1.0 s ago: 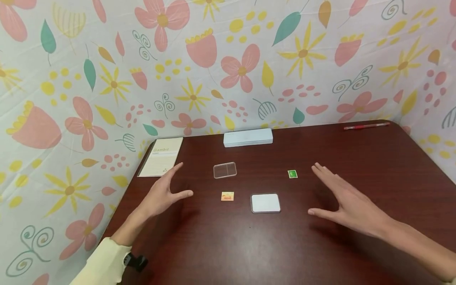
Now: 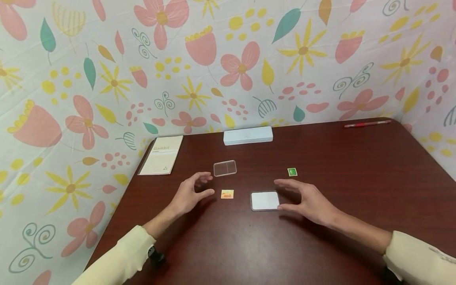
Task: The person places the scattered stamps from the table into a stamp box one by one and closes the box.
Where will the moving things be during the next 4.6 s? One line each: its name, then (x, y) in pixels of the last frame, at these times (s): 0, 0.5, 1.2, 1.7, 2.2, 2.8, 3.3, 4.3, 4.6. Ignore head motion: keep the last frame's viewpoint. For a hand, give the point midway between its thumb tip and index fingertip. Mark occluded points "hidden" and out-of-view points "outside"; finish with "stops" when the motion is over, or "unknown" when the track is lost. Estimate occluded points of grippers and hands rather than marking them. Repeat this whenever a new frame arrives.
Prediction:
left hand: (220, 183) (229, 189) (233, 192) (233, 193) (234, 195) (234, 197) (234, 196) (230, 194) (232, 191)

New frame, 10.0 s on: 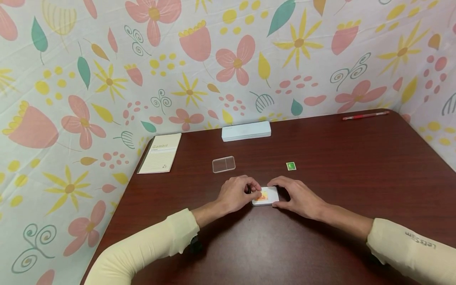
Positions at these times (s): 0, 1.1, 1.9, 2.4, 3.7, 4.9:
right hand: (277, 195) (277, 196) (278, 196) (278, 196) (294, 167) (299, 165)

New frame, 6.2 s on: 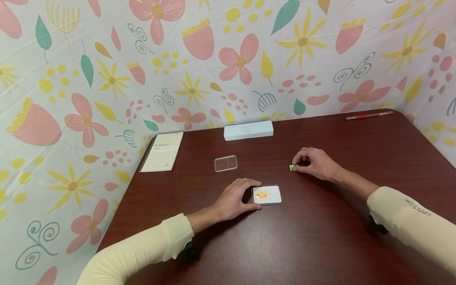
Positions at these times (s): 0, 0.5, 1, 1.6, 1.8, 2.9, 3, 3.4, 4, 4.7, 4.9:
green stamp: (294, 167) (291, 167) (290, 166) (286, 163) (284, 165) (275, 189) (274, 190) (274, 193) stops
right hand: (301, 167) (299, 167) (298, 165) (295, 163) (294, 165) (283, 189) stops

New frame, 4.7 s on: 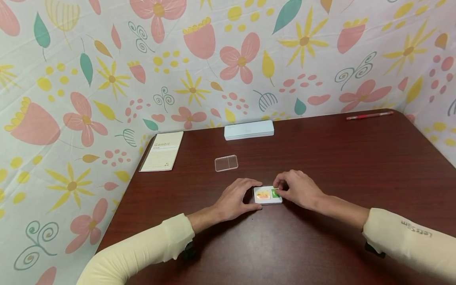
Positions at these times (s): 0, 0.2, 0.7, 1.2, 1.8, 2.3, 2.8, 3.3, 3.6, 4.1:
right hand: (283, 191) (283, 191) (283, 192) (283, 192) (282, 186) (274, 176) (267, 166) (256, 157) (250, 156) (244, 157)

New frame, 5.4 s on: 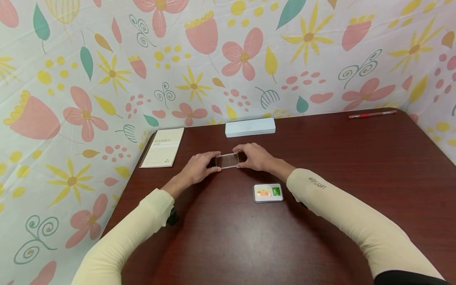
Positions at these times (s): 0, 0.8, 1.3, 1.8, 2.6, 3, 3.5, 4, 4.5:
clear plastic box lid: (227, 161) (244, 163) (257, 171) (267, 181) (269, 191) stops
left hand: (228, 161) (244, 164) (258, 171) (266, 183) (269, 193) stops
right hand: (242, 158) (259, 162) (273, 172) (281, 183) (284, 192) stops

